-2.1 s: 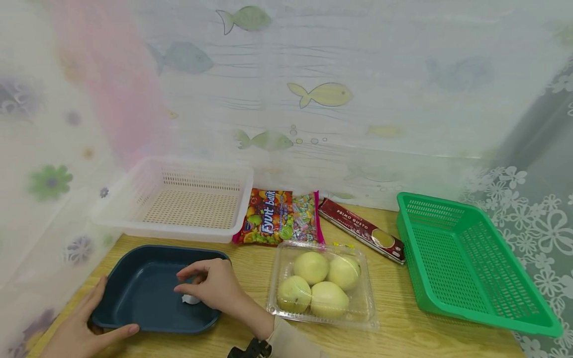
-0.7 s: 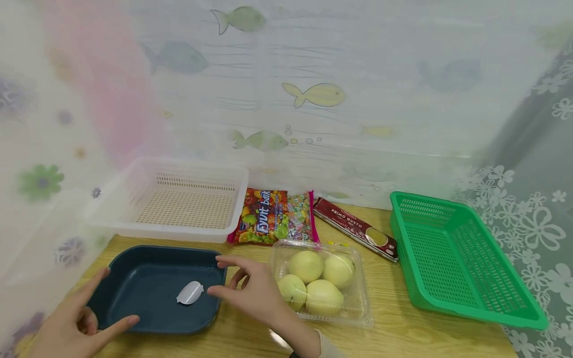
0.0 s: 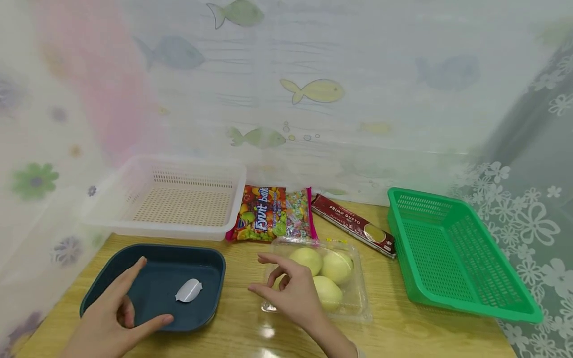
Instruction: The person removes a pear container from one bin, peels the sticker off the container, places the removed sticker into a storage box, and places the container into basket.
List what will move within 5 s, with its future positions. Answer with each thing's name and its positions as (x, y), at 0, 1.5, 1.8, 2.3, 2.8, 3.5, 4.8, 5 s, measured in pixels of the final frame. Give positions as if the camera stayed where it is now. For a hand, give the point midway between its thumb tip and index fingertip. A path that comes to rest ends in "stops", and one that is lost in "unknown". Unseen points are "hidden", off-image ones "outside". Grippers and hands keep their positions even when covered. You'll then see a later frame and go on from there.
left hand: (158, 285) (264, 285) (272, 280) (274, 279) (277, 282) stops
right hand: (250, 270) (357, 275) (361, 278) (354, 280) (347, 286) stops

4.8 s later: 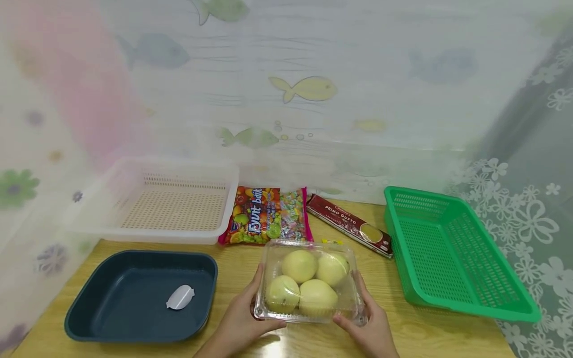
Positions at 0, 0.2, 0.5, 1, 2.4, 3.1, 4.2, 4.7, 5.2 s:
clear plastic container of pears: (309, 281) (310, 282) (310, 282) (310, 280) (309, 244) (300, 219) (283, 223) (271, 227) (251, 225)
left hand: (273, 288) (273, 288) (273, 288) (271, 286) (266, 248) (251, 228) (238, 231) (223, 232) (205, 227)
right hand: (341, 289) (342, 290) (343, 290) (343, 289) (347, 254) (343, 231) (324, 234) (314, 236) (294, 237)

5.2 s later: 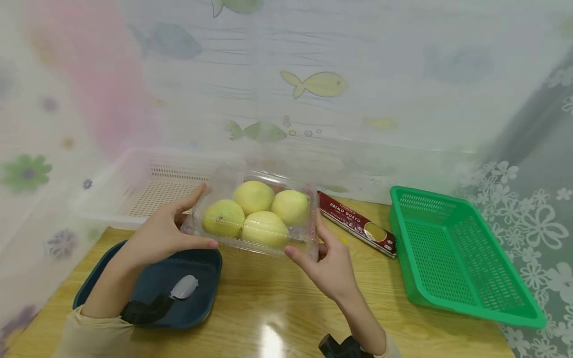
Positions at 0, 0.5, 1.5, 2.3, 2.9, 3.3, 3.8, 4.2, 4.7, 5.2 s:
clear plastic container of pears: (256, 212) (234, 200) (202, 188) (179, 179) (175, 180) (177, 180) (181, 184) (182, 185) (180, 189) (181, 190)
left hand: (210, 211) (192, 198) (158, 188) (134, 179) (132, 180) (134, 181) (143, 182) (144, 182) (143, 184) (142, 189)
right hand: (298, 227) (275, 208) (239, 191) (216, 184) (208, 181) (206, 182) (203, 182) (203, 184) (203, 188) (203, 188)

